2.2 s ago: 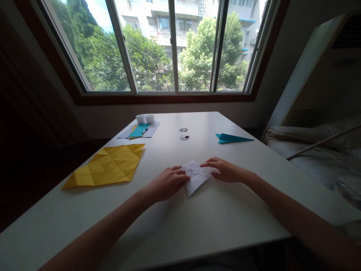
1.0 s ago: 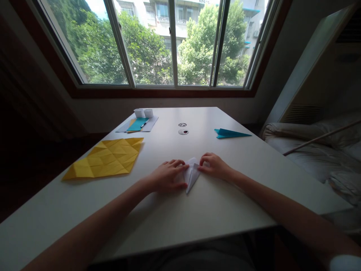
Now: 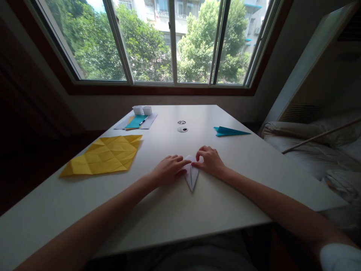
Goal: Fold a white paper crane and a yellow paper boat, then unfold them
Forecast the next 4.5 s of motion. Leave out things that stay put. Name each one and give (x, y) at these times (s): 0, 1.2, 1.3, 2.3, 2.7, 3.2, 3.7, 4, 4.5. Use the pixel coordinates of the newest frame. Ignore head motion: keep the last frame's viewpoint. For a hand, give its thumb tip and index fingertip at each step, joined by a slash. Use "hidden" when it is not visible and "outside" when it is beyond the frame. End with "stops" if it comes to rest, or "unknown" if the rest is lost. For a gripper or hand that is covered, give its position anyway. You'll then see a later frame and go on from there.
left hand: (187, 170)/(191, 164) (187, 172)/(192, 165) (187, 173)/(192, 165) (188, 171)/(194, 165) (184, 165)/(184, 161) (185, 167)/(186, 162) (184, 166)/(186, 169) (183, 170)/(186, 172) (183, 176)/(192, 172)
right hand: (193, 163)/(198, 161) (195, 190)/(201, 177) (195, 181)/(202, 172) (197, 166)/(197, 165) (197, 165)/(195, 159) (198, 166)/(196, 159) (197, 166)/(196, 168) (199, 167)/(196, 169) (197, 170)/(191, 169)

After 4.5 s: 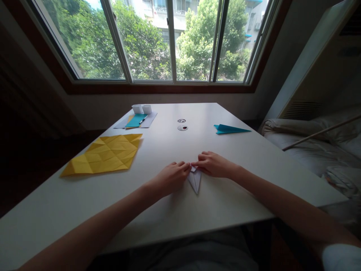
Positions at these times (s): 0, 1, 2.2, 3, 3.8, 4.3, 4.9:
white origami paper: (194, 175) (193, 176) (193, 174) (192, 174) (195, 167) (191, 163) (189, 162)
left hand: (184, 174)/(192, 170) (181, 177)/(191, 168) (179, 180)/(196, 172) (189, 173)/(190, 157) (188, 174)/(192, 175) (180, 166)/(190, 157) (179, 165)/(181, 163)
right hand: (198, 168)/(191, 166) (203, 166)/(201, 168) (202, 166)/(200, 167) (199, 168)/(200, 166) (201, 163)/(197, 161) (202, 161)/(198, 162) (205, 165)/(197, 170)

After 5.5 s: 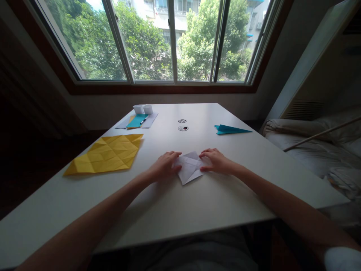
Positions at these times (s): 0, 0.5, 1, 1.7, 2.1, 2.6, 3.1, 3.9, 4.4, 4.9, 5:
white origami paper: (190, 167) (191, 179) (193, 171) (189, 166) (190, 162) (191, 164) stops
left hand: (180, 166)/(182, 157) (182, 166)/(181, 166) (185, 160)/(183, 162) (183, 157)/(180, 160) (181, 157)/(180, 152) (177, 161)/(180, 163) stops
right hand: (200, 170)/(199, 158) (198, 168)/(195, 164) (199, 157)/(197, 158) (199, 159)/(198, 158) (200, 157)/(199, 152) (203, 168)/(196, 160) (201, 169)/(198, 164) (201, 175)/(197, 167) (199, 172)/(197, 171) (201, 170)/(197, 171) (201, 169)/(198, 170)

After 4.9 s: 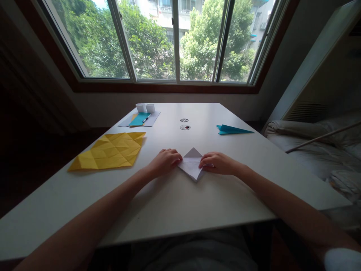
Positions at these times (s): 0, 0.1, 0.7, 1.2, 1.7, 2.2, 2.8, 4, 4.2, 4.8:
white origami paper: (193, 164) (193, 164) (194, 158) (194, 158) (200, 157) (201, 158) (197, 163) (195, 163) stops
left hand: (180, 160)/(183, 162) (180, 159)/(184, 160) (200, 181)/(201, 176) (204, 188)/(205, 175) (206, 192)/(208, 178) (205, 184)/(207, 178) (184, 158)/(182, 160) (187, 157)/(180, 160) (191, 157)/(182, 160) (184, 162)/(185, 155)
right hand: (204, 169)/(200, 170) (204, 167)/(201, 169) (204, 158)/(204, 160) (203, 157)/(200, 157) (205, 149)/(208, 152) (205, 151)/(203, 146) (204, 157)/(204, 155) (201, 159)/(204, 158) stops

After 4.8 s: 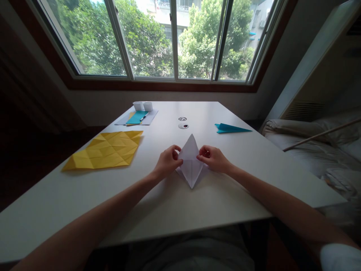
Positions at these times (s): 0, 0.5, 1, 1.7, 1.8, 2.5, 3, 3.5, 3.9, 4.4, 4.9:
white origami paper: (191, 161) (193, 163) (195, 161) (198, 162) (199, 162) (199, 162) (201, 160) (201, 160) (202, 160) (203, 162) (192, 156)
left hand: (181, 161)/(182, 154) (189, 158)/(184, 156) (191, 166)/(187, 153) (194, 175)/(195, 171) (194, 175)/(195, 171) (194, 175)/(194, 173) (194, 175)/(201, 166) (193, 175)/(200, 169) (193, 176)/(201, 171) (200, 180)/(206, 175) (198, 177)/(197, 170)
right hand: (198, 157)/(200, 157) (198, 156)/(198, 158) (201, 160)/(197, 158) (199, 157)/(193, 150) (199, 157)/(193, 151) (200, 152)/(196, 146) (201, 146)/(200, 141) (199, 143)/(200, 144) (200, 142)/(200, 142) (202, 141)/(201, 136) (199, 155)/(190, 150)

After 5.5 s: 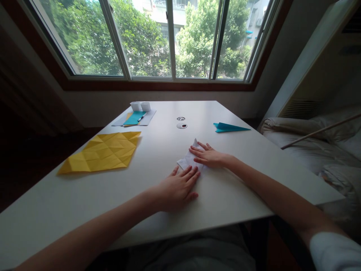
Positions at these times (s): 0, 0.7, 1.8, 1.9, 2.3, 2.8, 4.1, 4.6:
white origami paper: (192, 160) (196, 162) (195, 162) (195, 162) (195, 162) (189, 161) (181, 162) (180, 162)

